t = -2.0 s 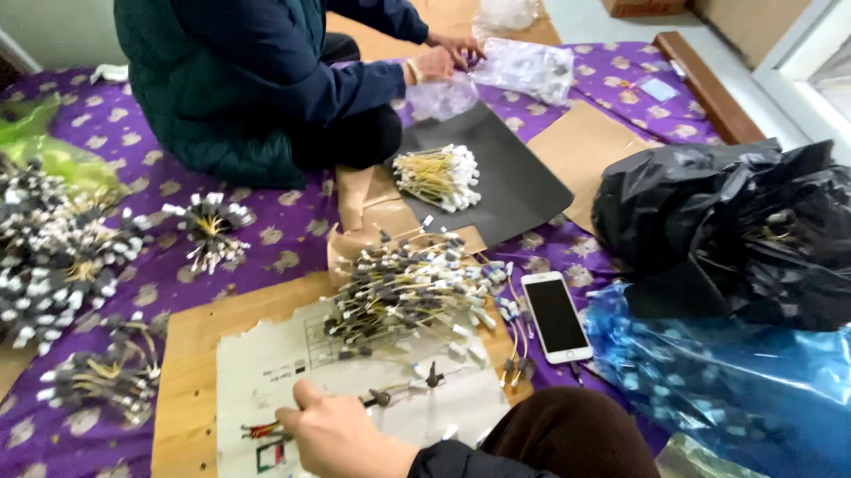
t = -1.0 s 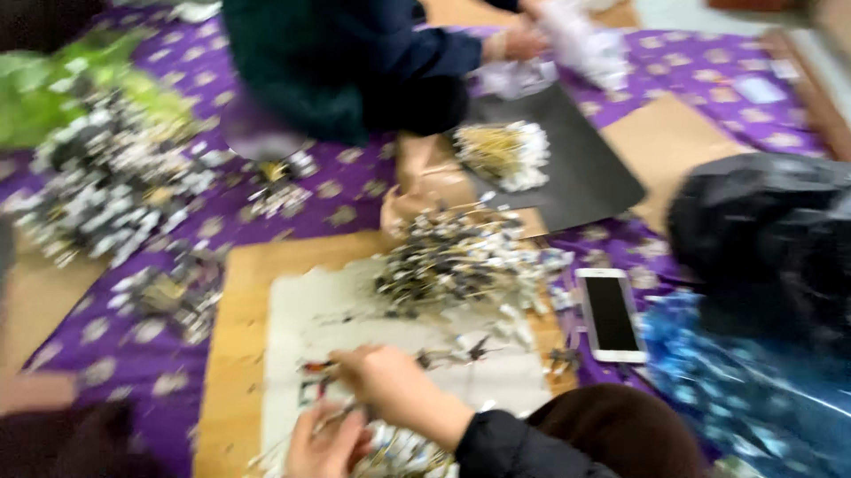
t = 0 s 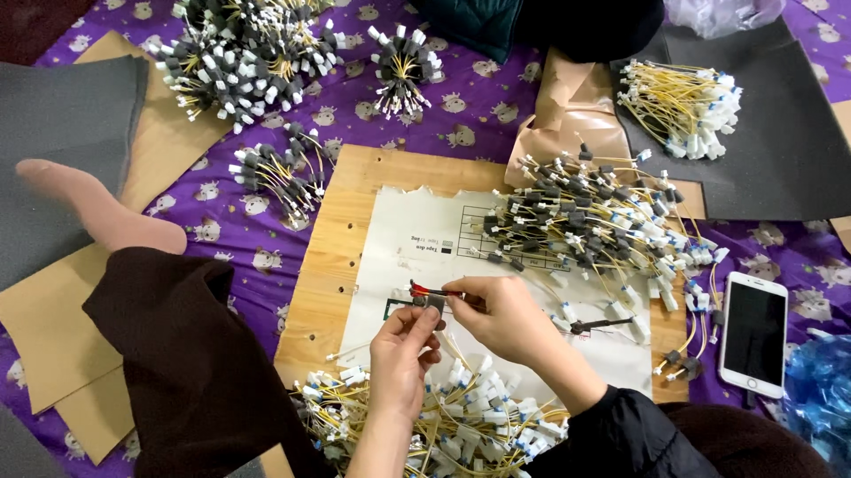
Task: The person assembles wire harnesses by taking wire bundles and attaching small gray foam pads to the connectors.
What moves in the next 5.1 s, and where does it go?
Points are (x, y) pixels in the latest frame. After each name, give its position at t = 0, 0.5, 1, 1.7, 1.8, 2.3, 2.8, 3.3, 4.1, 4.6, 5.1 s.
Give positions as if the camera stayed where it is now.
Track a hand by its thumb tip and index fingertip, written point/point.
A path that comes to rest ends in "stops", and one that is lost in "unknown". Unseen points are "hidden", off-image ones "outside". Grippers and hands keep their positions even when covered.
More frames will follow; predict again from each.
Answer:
yellow wire with white connectors: (452, 296) (434, 302) (425, 326) (412, 328) (410, 332) (434, 339) hidden hidden hidden hidden hidden
small gray foam pad: (432, 304) (423, 309) (424, 308) (426, 317) (427, 319) (451, 328) (484, 283) (509, 248) hidden hidden hidden
left hand: (433, 312)/(428, 315) (428, 311)/(428, 323) (375, 281)/(430, 303) (416, 332)/(424, 286) (391, 307)/(420, 287) (462, 355)/(451, 304) (478, 346)/(481, 325) (403, 350)/(400, 337) (410, 412)/(404, 396) outside/(302, 464) unknown
right hand: (452, 299)/(445, 297) (456, 314)/(436, 297) (454, 326)/(458, 328) (456, 330)/(449, 332) (454, 330)/(449, 329) (465, 320)/(479, 341) (475, 333)/(492, 342) (519, 265)/(508, 252) (459, 273)/(445, 279) (464, 274)/(448, 261) (447, 287)/(428, 272)

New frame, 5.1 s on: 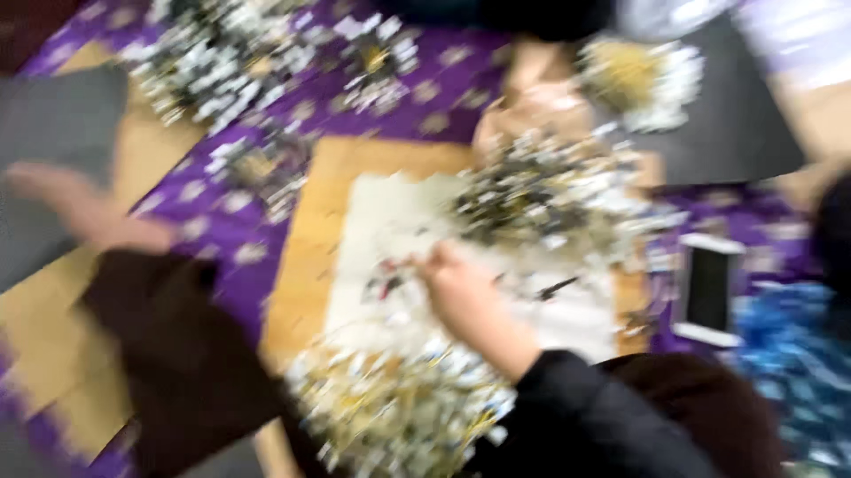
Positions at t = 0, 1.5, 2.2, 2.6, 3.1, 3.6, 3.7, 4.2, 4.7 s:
yellow wire with white connectors: hidden hidden (411, 290) (407, 293) (411, 293) (367, 315) (392, 316) (360, 322) (380, 334)
small gray foam pad: hidden (431, 323) (402, 306) (400, 308) (399, 309) (377, 312) (382, 320) (375, 307) (396, 327)
right hand: (431, 278)/(411, 264) (413, 290)/(402, 261) (416, 294)/(404, 286) (416, 298)/(402, 285) (417, 301)/(405, 285) (400, 311)/(396, 308) (403, 309)/(398, 310) (395, 310)/(390, 313) (411, 319)/(417, 336)

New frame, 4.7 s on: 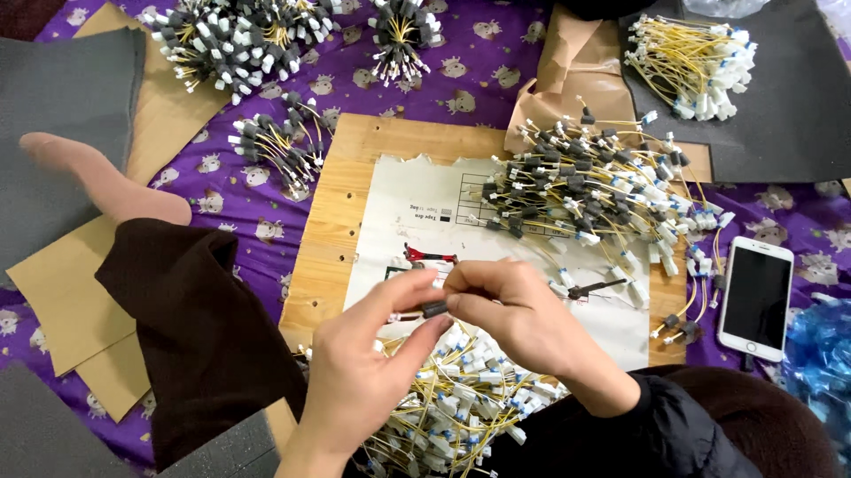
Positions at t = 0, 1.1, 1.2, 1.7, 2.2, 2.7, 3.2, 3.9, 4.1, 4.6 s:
yellow wire with white connectors: hidden hidden hidden (441, 287) (437, 285) (429, 285) (431, 284) (435, 259) stops
left hand: (446, 325)/(437, 278) (372, 322)/(363, 319) (380, 325)/(371, 321) (377, 264)/(381, 254) outside/(306, 452) outside outside (406, 283)/(397, 279) (411, 282)/(406, 274) (414, 292)/(405, 276)
right hand: (448, 300)/(454, 318) (418, 332)/(396, 315) (419, 327)/(385, 298) (428, 256)/(419, 244) (440, 250)/(445, 260) (436, 250)/(436, 253) (436, 252)/(431, 248) (425, 266)/(421, 204) stops

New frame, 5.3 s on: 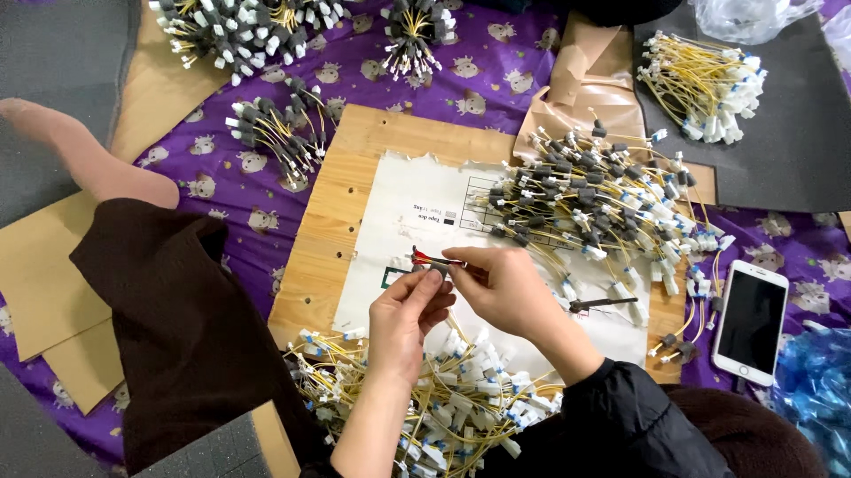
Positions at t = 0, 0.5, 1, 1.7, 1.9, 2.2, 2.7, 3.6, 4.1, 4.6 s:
yellow wire with white connectors: (449, 263) (449, 266) (427, 274) (413, 277) (411, 288) (418, 297) (436, 292) (465, 310) hidden hidden
small gray foam pad: (436, 271) (436, 272) (430, 274) (430, 277) (429, 282) (436, 289) (437, 289) hidden hidden hidden
yellow wire with white connectors: hidden hidden hidden hidden hidden hidden hidden hidden (451, 312) (422, 329)
left hand: (436, 274)/(439, 273) (436, 268)/(438, 275) (394, 273)/(459, 292) (417, 277)/(419, 256) (373, 251)/(407, 245) (414, 273)/(417, 246) (425, 281)/(419, 261) (454, 303)/(459, 289) (436, 307)/(444, 299) (402, 348)/(397, 354)
right hand: (455, 273)/(443, 254) (455, 272)/(444, 258) (454, 275)/(452, 276) (456, 283)/(448, 280) (455, 280)/(444, 282) (459, 283)/(448, 286) (462, 282)/(459, 294) (456, 288)/(464, 301) (558, 227)/(546, 196) (444, 344)/(430, 338)

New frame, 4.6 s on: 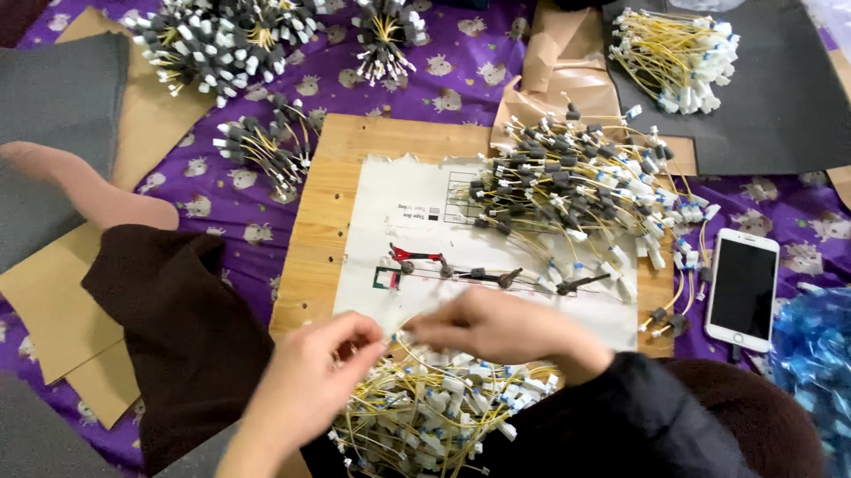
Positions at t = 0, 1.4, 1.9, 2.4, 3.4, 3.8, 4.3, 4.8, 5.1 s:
yellow wire with white connectors: (402, 332) (415, 251) hidden hidden (424, 276) (389, 292) (383, 294) (381, 321) (407, 325)
small gray foam pad: hidden hidden (420, 301) (435, 308) (417, 284) (401, 276) (401, 297) (398, 312) (406, 325)
left hand: (383, 352)/(380, 358) outside (434, 306)/(413, 268) (427, 312)/(428, 303) (411, 275)/(406, 286) (345, 273)/(414, 288) (407, 305)/(388, 276) (350, 286)/(390, 267) (415, 343)/(413, 294)
right hand: (421, 345)/(412, 339) (428, 259)/(419, 240) (425, 268)/(419, 219) (421, 274)/(417, 227) (430, 287)/(417, 269) (424, 293)/(414, 290) (427, 298)/(412, 299) (419, 305)/(411, 309) (422, 313)/(435, 332)

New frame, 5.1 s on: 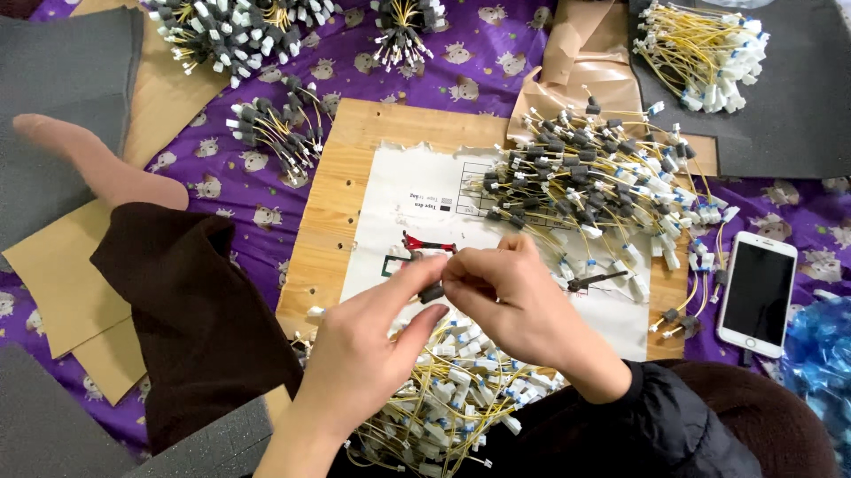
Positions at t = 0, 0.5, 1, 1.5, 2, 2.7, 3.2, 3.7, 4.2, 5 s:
yellow wire with white connectors: (432, 292) (527, 219) hidden hidden hidden hidden hidden hidden hidden hidden
small gray foam pad: (431, 292) (515, 219) hidden hidden hidden hidden hidden hidden hidden hidden
yellow wire with white connectors: hidden hidden hidden (427, 288) (425, 256) (451, 270) (451, 274) (454, 275) (455, 274) (449, 283)
small gray foam pad: hidden hidden hidden hidden hidden hidden hidden hidden (291, 387) (427, 267)
left hand: (439, 310)/(441, 261) (424, 303)/(434, 291) (404, 328)/(409, 325) (441, 310)/(449, 323) (438, 331)/(454, 322) (267, 427)/(294, 389) (264, 434)/(267, 399) (265, 434)/(269, 403) (287, 408)/(282, 390) (422, 275)/(421, 275)
right hand: (446, 283)/(458, 302) (537, 226)/(522, 227) (466, 272)/(445, 269) (426, 267)/(409, 256) (436, 248)/(419, 247) (464, 256)/(445, 243) (459, 260)/(444, 246) (464, 261)/(446, 245) (450, 258)/(442, 238) (437, 263)/(429, 257)

